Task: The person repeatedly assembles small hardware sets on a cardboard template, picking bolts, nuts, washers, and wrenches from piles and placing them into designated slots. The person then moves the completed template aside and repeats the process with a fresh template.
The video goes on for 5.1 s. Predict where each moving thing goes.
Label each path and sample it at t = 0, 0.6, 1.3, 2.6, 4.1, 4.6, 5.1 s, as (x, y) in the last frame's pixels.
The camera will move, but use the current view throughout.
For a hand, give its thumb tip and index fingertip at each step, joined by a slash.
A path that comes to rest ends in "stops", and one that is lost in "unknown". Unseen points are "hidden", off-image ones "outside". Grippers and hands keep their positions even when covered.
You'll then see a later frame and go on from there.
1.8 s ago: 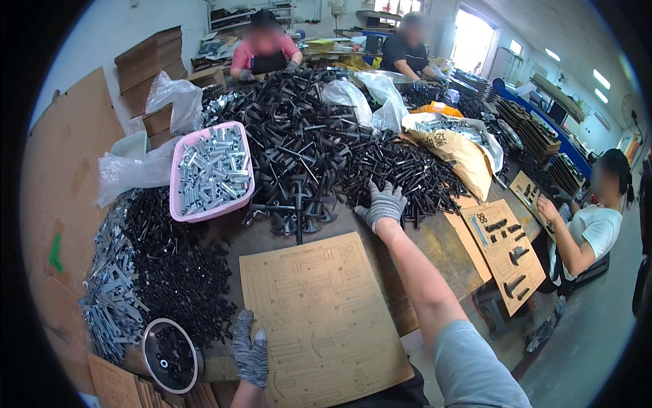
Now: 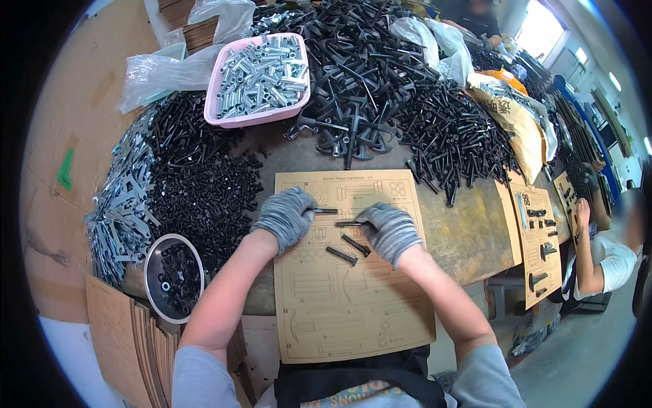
black hex bolt: (349, 223) (330, 217) stops
black hex bolt: (341, 255) (353, 249) (379, 214) (361, 209) stops
black hex bolt: (356, 245) (371, 233) (377, 218) (361, 214) stops
bunch of small black screws: hidden hidden hidden hidden (345, 275) (357, 276) (357, 235)
left hand: (312, 215)/(312, 208) (355, 275)/(348, 269) (324, 225)/(320, 208) (269, 238)/(248, 210) (332, 261)/(338, 252) (355, 234)/(352, 216) (352, 245)/(348, 236)
right hand: (362, 224)/(358, 217) (386, 236)/(387, 233) (385, 221)/(384, 211) (414, 217)/(418, 200) (370, 265)/(368, 256) (359, 251)/(365, 248) (365, 233)/(366, 228)

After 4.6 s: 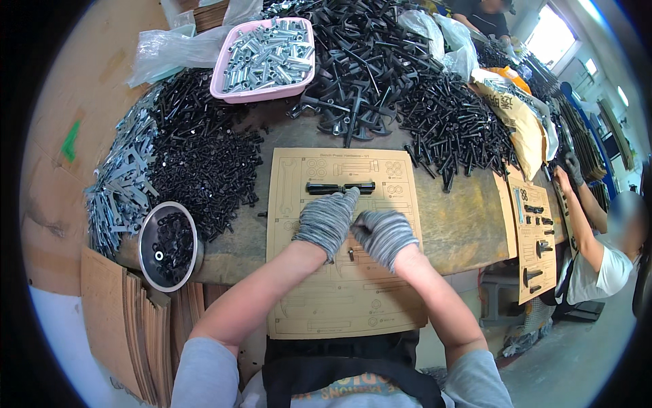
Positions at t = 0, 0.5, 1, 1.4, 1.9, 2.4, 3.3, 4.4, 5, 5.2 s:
bunch of small black screws: (351, 253) (354, 212) (355, 212) (351, 213) (352, 213) (352, 208) stops
left hand: (351, 211)/(351, 193) (348, 222)/(344, 213) (336, 241)/(331, 235) (340, 227)/(332, 220) (351, 221)/(349, 202) (352, 214)/(350, 199) (312, 217)/(309, 208) (252, 205)/(244, 200) (299, 212)/(297, 206) (296, 212)/(290, 207)
right hand: (355, 228)/(360, 226) (362, 211)/(363, 206) (353, 256)/(356, 253) (356, 205)/(358, 201) (365, 210)/(365, 205) (365, 208)/(363, 200) (333, 249)/(330, 247) (340, 254)/(340, 250) (321, 203)/(316, 197) (316, 201)/(315, 198)

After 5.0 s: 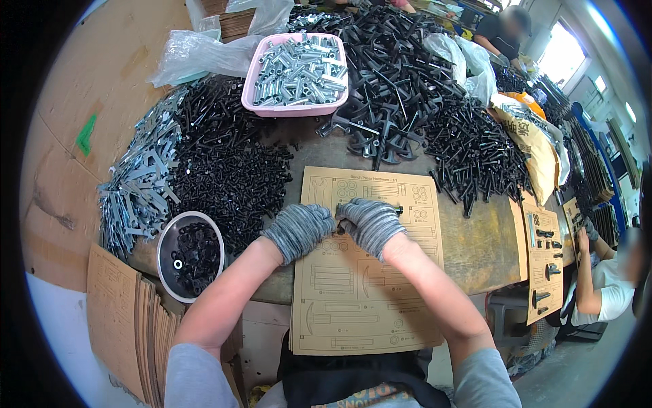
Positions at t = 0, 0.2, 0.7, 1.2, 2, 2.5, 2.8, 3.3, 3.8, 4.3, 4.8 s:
flat silver wrench: hidden hidden hidden hidden hidden hidden hidden (163, 205) (169, 148) (363, 243) (397, 256)
left hand: (327, 231)/(324, 224) (325, 231)/(318, 226) (342, 239)/(337, 220) (339, 238)/(331, 224) (297, 222)/(292, 206) (166, 206)/(172, 193) (168, 201)/(176, 180) (162, 208)/(165, 194) (171, 150)/(176, 148) (361, 244)/(362, 245) (391, 256)/(391, 247)
right hand: (349, 223)/(344, 217) (344, 221)/(343, 218) (355, 226)/(354, 221) (357, 231)/(358, 221) (374, 242)/(372, 220) (404, 289)/(403, 279) (403, 300)/(403, 291) (415, 305)/(417, 291) (361, 271)/(360, 255) (369, 226)/(370, 207) (399, 239)/(400, 228)

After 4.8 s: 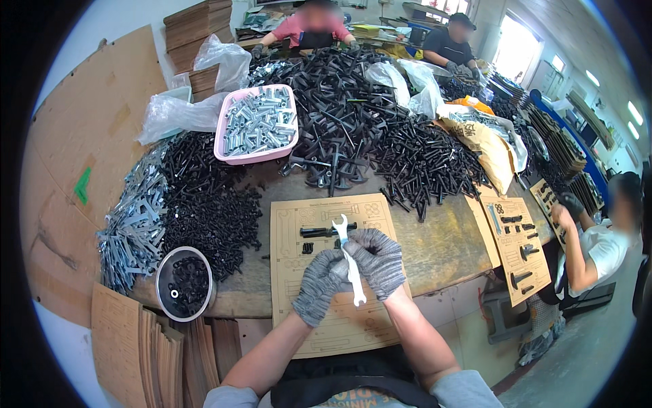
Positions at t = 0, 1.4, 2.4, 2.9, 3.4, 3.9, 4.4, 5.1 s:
flat silver wrench: (349, 260) (287, 230) stops
long black bolt: hidden hidden hidden hidden hidden (339, 286) (364, 232) (376, 240)
long black bolt: hidden hidden hidden hidden hidden (361, 297) (386, 251) (378, 244)
left hand: (345, 261)/(346, 255) (295, 260)/(280, 250) (184, 197)/(177, 186) (187, 175)/(188, 163) (239, 228)/(245, 215) (335, 314)/(340, 288) (365, 240)/(351, 238) (368, 246)/(364, 239)
right hand: (349, 246)/(350, 237) (292, 209)/(289, 208) (332, 209)/(331, 198) (386, 252)/(386, 250) (336, 260)/(334, 235) (377, 301)/(374, 295) (399, 255)/(398, 249) (390, 246)/(392, 240)

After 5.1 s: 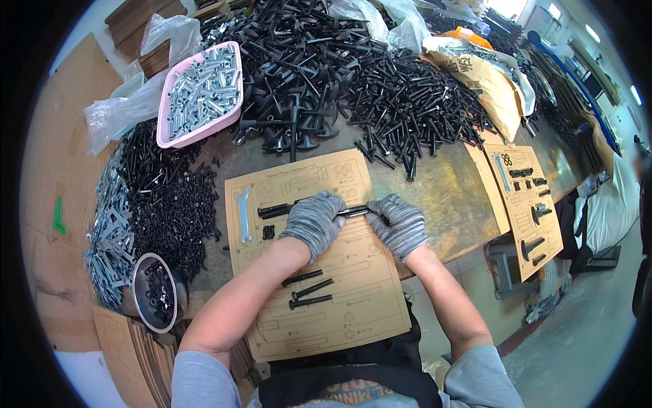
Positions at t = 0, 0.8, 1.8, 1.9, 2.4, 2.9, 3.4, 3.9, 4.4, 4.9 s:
long black bolt: (304, 276) (304, 276) (304, 276) (304, 276) (304, 276) (304, 276) (357, 228) stops
long black bolt: (311, 301) (311, 301) (311, 301) (308, 305) (298, 342) (302, 346) (307, 343) stops
silver metal sleeve: hidden hidden hidden hidden hidden hidden hidden hidden (194, 122) (327, 261)
left hand: (343, 218)/(339, 209) (283, 215)/(288, 210) (307, 287)/(302, 278) (307, 289)/(300, 281) (187, 248)/(178, 236) (294, 355)/(285, 331) (336, 238)/(333, 228) (225, 123)/(219, 117) (213, 125)/(205, 121) (321, 267)/(314, 258)
right hand: (371, 216)/(373, 208) (297, 283)/(285, 270) (342, 292)/(339, 281) (335, 297)/(332, 286) (327, 336)/(323, 328) (330, 336)/(326, 324) (379, 230)/(378, 221) (404, 213)/(407, 209) (405, 211)/(407, 207) (342, 264)/(342, 251)

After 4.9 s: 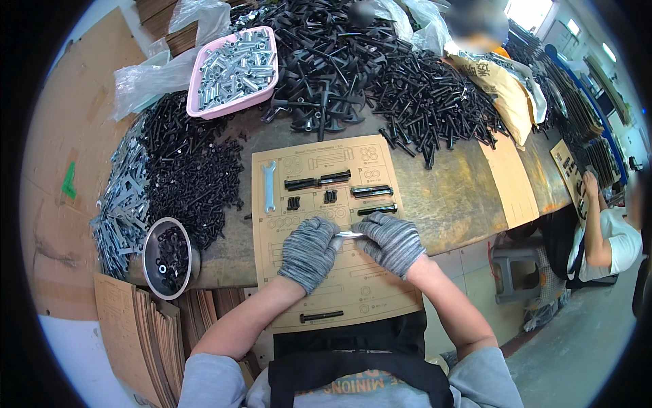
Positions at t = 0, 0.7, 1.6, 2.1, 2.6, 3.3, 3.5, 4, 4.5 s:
long black T-handle bolt: hidden hidden (274, 158) (270, 247) (289, 284) (301, 296) stops
short black T-handle bolt: hidden hidden (357, 212) (367, 255) (361, 260) (357, 264) (342, 250) (301, 264) (301, 264)
left hand: (341, 242)/(334, 232) (328, 130)/(319, 124) (273, 139)/(277, 156) (271, 234)/(276, 238) (295, 290)/(300, 274) (283, 314)/(280, 287) (284, 314)/(279, 288) (216, 279)/(211, 261) (180, 259)/(177, 256)
right hand: (362, 240)/(362, 227) (362, 118)/(359, 108) (354, 213)/(354, 205) (378, 246)/(382, 238) (330, 291)/(329, 274) (389, 255)/(385, 243) (380, 249)/(377, 240) (345, 293)/(343, 277) (344, 276)/(340, 269)

